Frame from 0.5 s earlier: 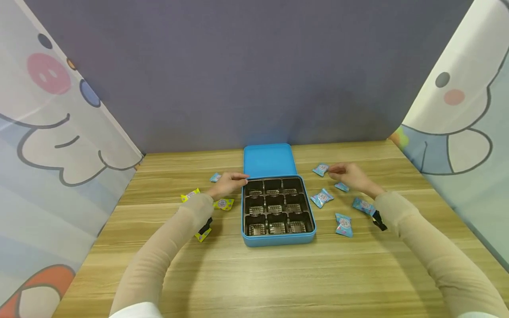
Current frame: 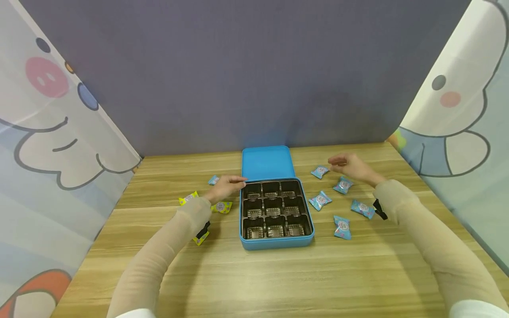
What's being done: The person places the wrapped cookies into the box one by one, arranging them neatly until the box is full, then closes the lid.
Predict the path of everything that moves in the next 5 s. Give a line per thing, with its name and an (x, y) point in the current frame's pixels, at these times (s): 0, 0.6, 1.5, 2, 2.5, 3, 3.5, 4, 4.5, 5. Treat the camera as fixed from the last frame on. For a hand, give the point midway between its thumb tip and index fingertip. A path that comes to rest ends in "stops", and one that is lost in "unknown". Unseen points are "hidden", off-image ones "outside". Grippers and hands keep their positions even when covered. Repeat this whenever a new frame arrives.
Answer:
right hand: (332, 165) (325, 166) (320, 170) stops

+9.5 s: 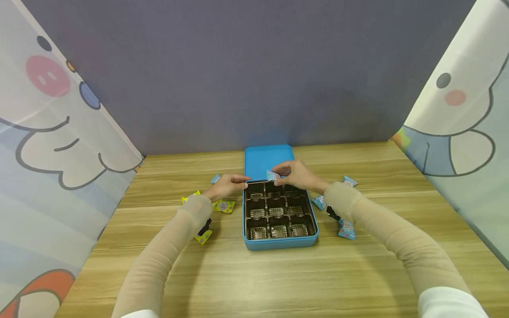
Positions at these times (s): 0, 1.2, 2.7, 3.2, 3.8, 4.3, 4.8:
blue wrapped cookie: (273, 176) (257, 183) (254, 188) (254, 194) stops
right hand: (273, 178) (255, 186) (252, 192) (254, 191) (255, 189) (259, 186) (269, 181)

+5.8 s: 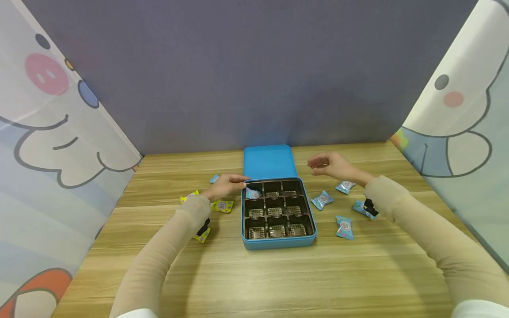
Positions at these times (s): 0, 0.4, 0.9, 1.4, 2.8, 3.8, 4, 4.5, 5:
right hand: (311, 168) (326, 167) (342, 169) (348, 179) (347, 183) (350, 176) (348, 177) (343, 184) (342, 186)

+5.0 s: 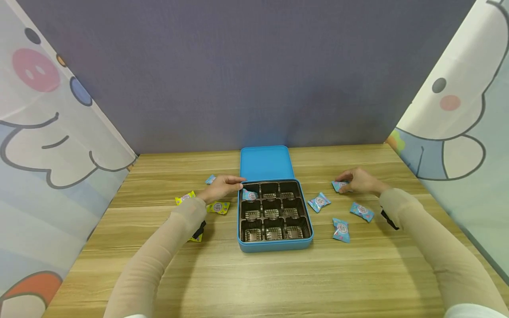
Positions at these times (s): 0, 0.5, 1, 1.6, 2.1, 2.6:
blue wrapped cookie: (339, 186) (339, 186) (340, 185) (339, 177) (336, 169) (323, 169)
right hand: (340, 187) (340, 188) (340, 188) (341, 179) (336, 169) (321, 170)

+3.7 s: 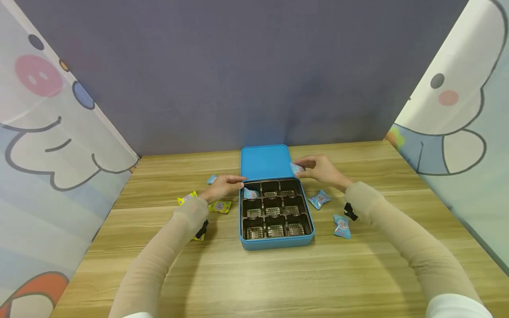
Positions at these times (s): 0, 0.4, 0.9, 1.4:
blue wrapped cookie: (297, 169) (287, 172) (279, 174) (274, 177)
right hand: (295, 170) (285, 174) (277, 177) (271, 180)

